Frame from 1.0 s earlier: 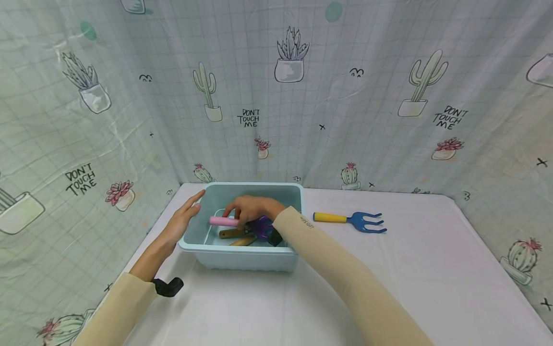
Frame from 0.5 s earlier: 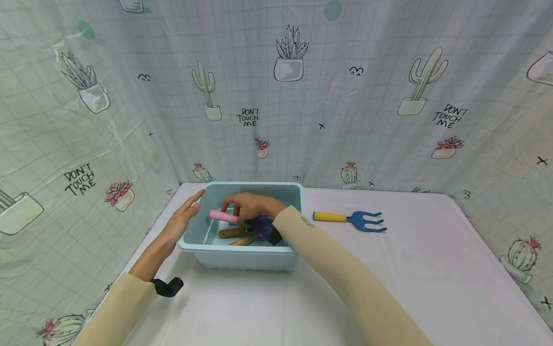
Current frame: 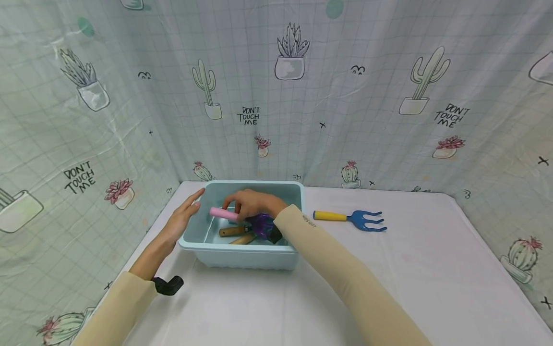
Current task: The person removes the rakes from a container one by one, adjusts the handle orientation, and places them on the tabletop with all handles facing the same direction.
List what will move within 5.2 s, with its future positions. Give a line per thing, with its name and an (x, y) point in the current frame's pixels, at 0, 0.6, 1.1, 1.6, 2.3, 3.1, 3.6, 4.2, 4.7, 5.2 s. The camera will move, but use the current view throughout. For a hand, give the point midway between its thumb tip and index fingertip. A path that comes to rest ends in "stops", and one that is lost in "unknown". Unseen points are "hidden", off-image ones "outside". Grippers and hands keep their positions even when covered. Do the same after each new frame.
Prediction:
purple rake with pink handle: (247, 220) (247, 215) (245, 216) (246, 216) (243, 214) (242, 213) (241, 211) (242, 211) stops
right hand: (228, 217) (226, 211) (225, 212) (225, 213) (222, 211) (221, 209) (221, 209) (221, 207) stops

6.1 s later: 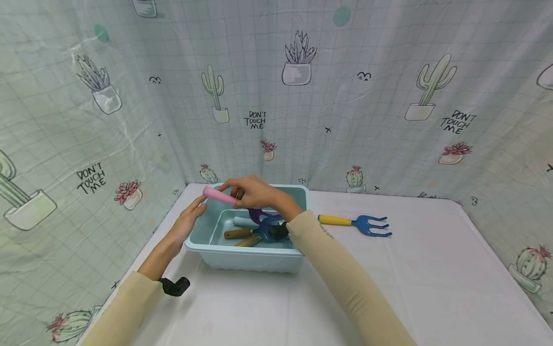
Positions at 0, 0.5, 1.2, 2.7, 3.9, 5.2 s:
purple rake with pink handle: (245, 206) (248, 203) (254, 198) (299, 196) (332, 203) (364, 218)
right hand: (223, 200) (227, 197) (231, 191) (274, 187) (304, 194) (337, 209)

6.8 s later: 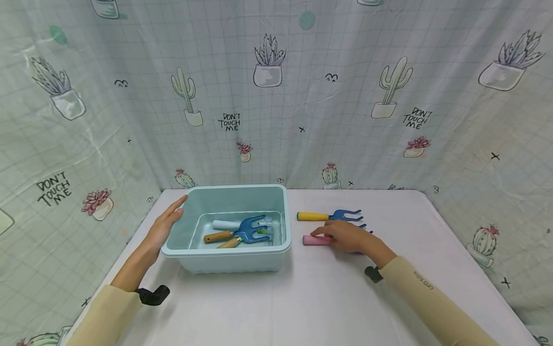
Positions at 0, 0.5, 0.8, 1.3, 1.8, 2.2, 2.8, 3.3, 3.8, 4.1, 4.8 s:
right hand: (319, 240) (318, 241) (315, 234) (292, 213) (273, 203) (234, 209) (206, 224) (202, 228) (199, 229) (198, 229) (214, 235)

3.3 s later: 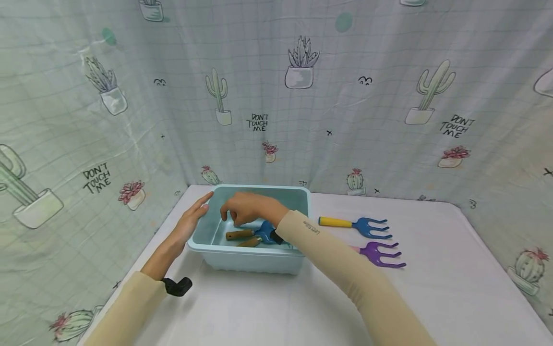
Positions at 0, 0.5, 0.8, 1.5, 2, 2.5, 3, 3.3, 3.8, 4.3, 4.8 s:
right hand: (227, 225) (223, 226) (222, 226) (237, 233) (240, 234) (244, 237) (237, 232) (233, 232) (232, 232) (232, 233) (231, 228)

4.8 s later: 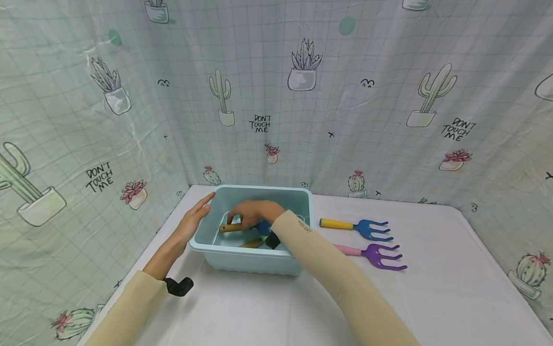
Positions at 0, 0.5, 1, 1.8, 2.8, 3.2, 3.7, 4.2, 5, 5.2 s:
blue rake with wooden handle: (252, 225) (250, 223) (250, 219) (264, 208) (302, 204) (320, 207) (353, 216) (379, 235) (387, 263) (385, 267)
right hand: (232, 228) (230, 226) (230, 220) (243, 210) (281, 204) (297, 207) (327, 214) (353, 230) (362, 259) (360, 263)

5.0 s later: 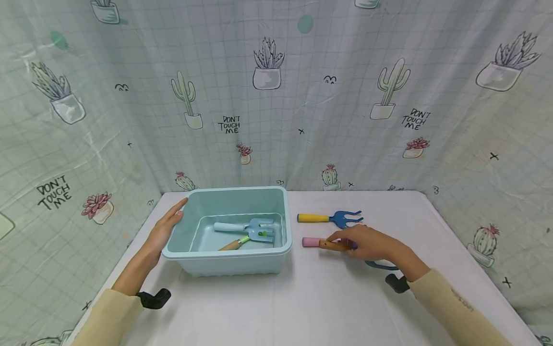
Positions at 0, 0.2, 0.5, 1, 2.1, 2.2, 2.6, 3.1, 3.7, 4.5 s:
blue rake with wooden handle: (359, 251) (357, 255) (354, 260) (350, 267) (345, 271) stops
right hand: (336, 249) (334, 254) (330, 260) (324, 268) (321, 273) (321, 274) (317, 270) (316, 256) (295, 233) (242, 205)

